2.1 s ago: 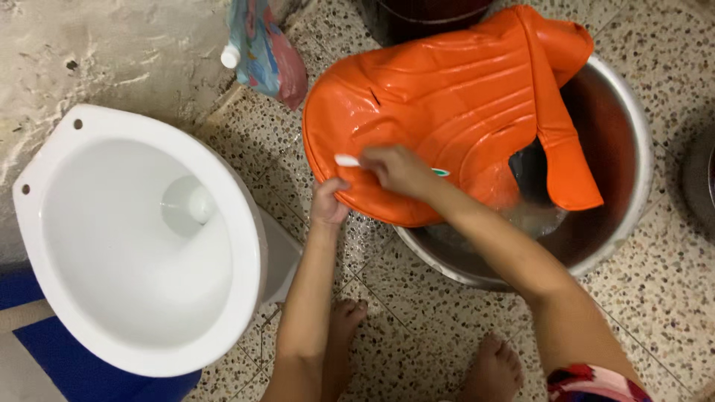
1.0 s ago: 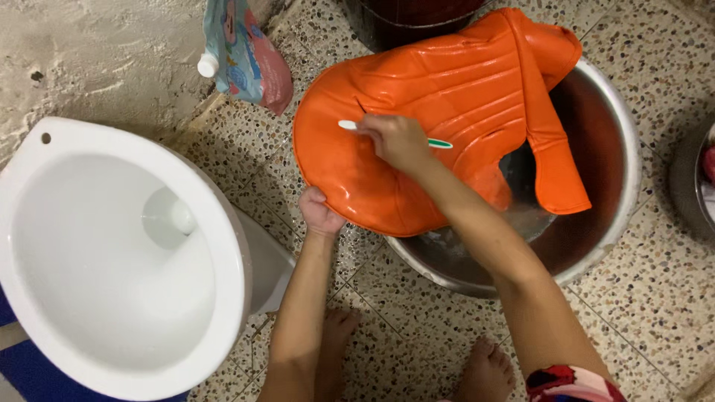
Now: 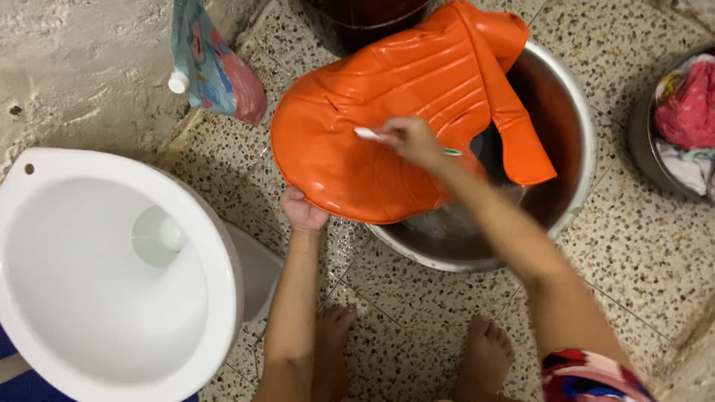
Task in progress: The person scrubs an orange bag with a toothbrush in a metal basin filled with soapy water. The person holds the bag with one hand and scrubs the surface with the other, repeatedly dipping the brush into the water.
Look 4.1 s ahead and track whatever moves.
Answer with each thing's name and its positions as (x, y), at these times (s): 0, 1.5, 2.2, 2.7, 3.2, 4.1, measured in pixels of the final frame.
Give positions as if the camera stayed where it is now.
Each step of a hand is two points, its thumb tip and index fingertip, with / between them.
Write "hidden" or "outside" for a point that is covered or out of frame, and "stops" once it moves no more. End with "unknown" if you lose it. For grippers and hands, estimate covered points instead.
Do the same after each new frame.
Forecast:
white and green toothbrush: (407, 142) (352, 177) (353, 157) (340, 151) (363, 171) (456, 223)
left hand: (299, 194)/(310, 161) (282, 164)/(309, 144) (288, 165)/(312, 146) (289, 166)/(313, 152) (288, 162)/(312, 144) (315, 177)/(325, 159)
right hand: (384, 142)/(381, 143) (342, 190)/(330, 193) (339, 169)/(325, 172) (318, 169)/(315, 171) (349, 192)/(339, 196) (441, 220)/(439, 226)

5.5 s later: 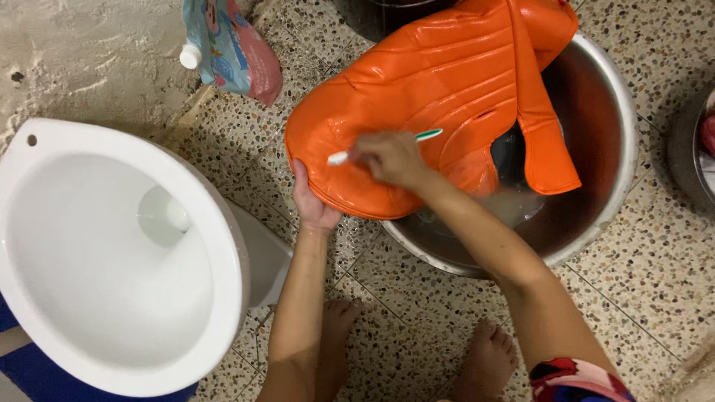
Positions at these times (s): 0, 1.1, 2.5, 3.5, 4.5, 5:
white and green toothbrush: (385, 146) (387, 182) (378, 166) (394, 132) (390, 144) (374, 170)
left hand: (296, 162)/(328, 143) (296, 156)/(330, 136) (334, 201)/(334, 166) (347, 215)/(356, 183) (317, 190)/(329, 160) (332, 202)/(341, 171)
right hand: (362, 182)/(351, 174) (379, 187)/(368, 186) (361, 170)/(356, 167) (387, 155)/(366, 154) (370, 168)/(365, 170) (377, 171)/(365, 173)

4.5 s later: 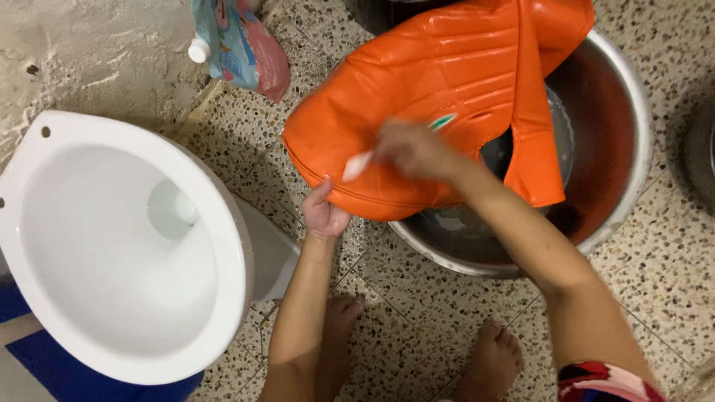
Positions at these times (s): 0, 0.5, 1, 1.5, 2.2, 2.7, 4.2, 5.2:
orange vinyl bag: (441, 100) (440, 105) (444, 100) (447, 101) (431, 106) (429, 109) (430, 115) (424, 124)
white and green toothbrush: (400, 144) (383, 169) (385, 173) (379, 164) (470, 214) (401, 181) (386, 185) (425, 174)
left hand: (326, 188)/(339, 159) (341, 200)/(351, 171) (363, 205)/(365, 173) (374, 207)/(372, 179) (358, 182)/(349, 163) (337, 172)/(327, 151) (329, 207)/(349, 166) (328, 208)/(347, 174)
right hand: (380, 167)/(375, 169) (387, 170)/(375, 172) (388, 171)/(379, 171) (375, 174)/(365, 171) (469, 233)/(463, 239) (389, 180)/(384, 177) (378, 190)/(390, 188) (406, 183)/(415, 183)

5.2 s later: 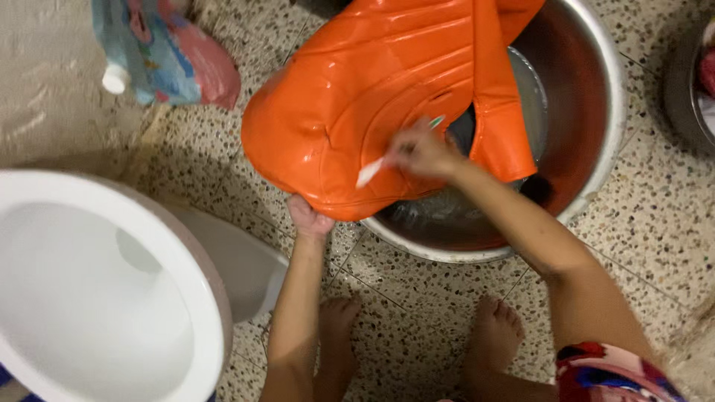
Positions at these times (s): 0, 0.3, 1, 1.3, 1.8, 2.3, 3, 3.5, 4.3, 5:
orange vinyl bag: (393, 95) (388, 86) (393, 87) (388, 90) (386, 94) (392, 89) (383, 70) (378, 92) (384, 95) (382, 96)
white and green toothbrush: (401, 151) (398, 167) (396, 175) (393, 179) (465, 142) (406, 162) (463, 109) (424, 141) (454, 154) (472, 138)
left hand: (305, 201)/(319, 162) (300, 200)/(315, 156) (336, 159)/(322, 146) (326, 167)/(318, 153) (347, 170)/(321, 156) (347, 170)/(322, 154) (281, 103)/(273, 80) (341, 160)/(337, 142) (338, 153)/(372, 124) (371, 171)/(390, 144)
right hand: (382, 163)/(392, 162) (392, 177)/(396, 175) (386, 181)/(392, 185) (386, 180)/(388, 181) (469, 147)/(469, 148) (419, 137)/(420, 135) (456, 108)/(457, 113) (423, 146)/(418, 148) (438, 164)/(443, 162) (466, 140)/(462, 139)

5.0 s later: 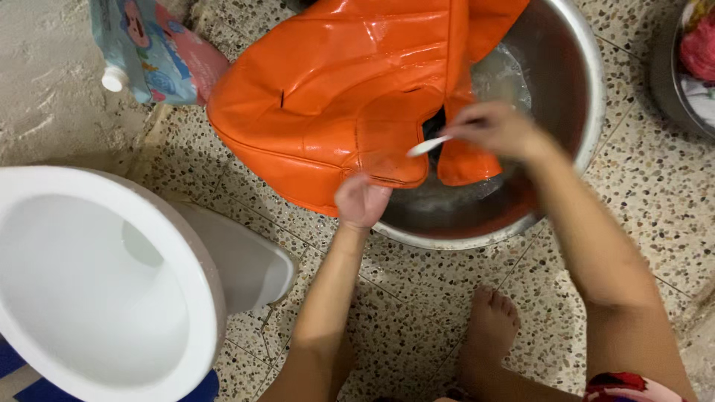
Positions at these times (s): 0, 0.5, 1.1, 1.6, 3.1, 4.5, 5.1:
orange vinyl bag: (363, 98) (366, 92) (371, 89) (370, 87) (367, 90) (362, 71) (356, 85)
white and green toothbrush: (456, 134) (414, 136) (410, 119) (402, 133) (414, 131) (373, 91) (347, 95)
left hand: (356, 171)/(375, 144) (336, 159)/(368, 136) (396, 183)/(393, 153) (396, 174)/(399, 168) (395, 173)/(389, 165) (356, 148)/(357, 130) (277, 142)/(319, 124)
right hand: (449, 136)/(447, 136) (391, 162)/(403, 157) (387, 143)/(393, 145) (375, 157)/(391, 151) (417, 133)/(407, 123) (363, 99)/(376, 92) (329, 124)/(347, 111)

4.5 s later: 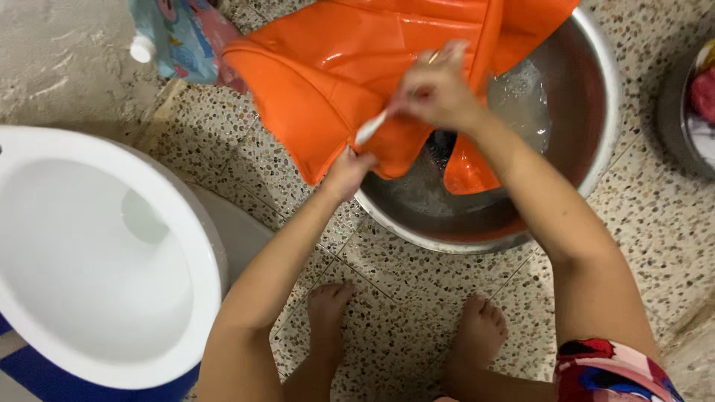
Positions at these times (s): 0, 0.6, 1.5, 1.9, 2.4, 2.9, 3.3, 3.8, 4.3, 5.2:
orange vinyl bag: (391, 80) (390, 89) (383, 94) (398, 87) (398, 88) (419, 90) (425, 86) (420, 77) (413, 88) (410, 95)
white and green toothbrush: (404, 97) (380, 97) (455, 188) (463, 200) (503, 128) (510, 131) (516, 132) (481, 141) (522, 139) (476, 136)
left hand: (375, 151)/(377, 135) (307, 131)/(348, 121) (384, 138)/(403, 132) (425, 118)/(437, 106) (406, 119)/(434, 106) (424, 120)/(453, 109) (427, 115)/(455, 100) (424, 113)/(459, 102) (425, 113)/(443, 101) (408, 116)/(437, 107)
right hand: (394, 103)/(407, 98) (360, 121)/(378, 111) (438, 187)/(443, 178) (434, 206)/(439, 208) (465, 132)/(482, 137) (472, 132)/(484, 139) (485, 125)/(489, 131) (466, 138)/(474, 144) (528, 129)/(523, 133) (471, 123)/(465, 117)

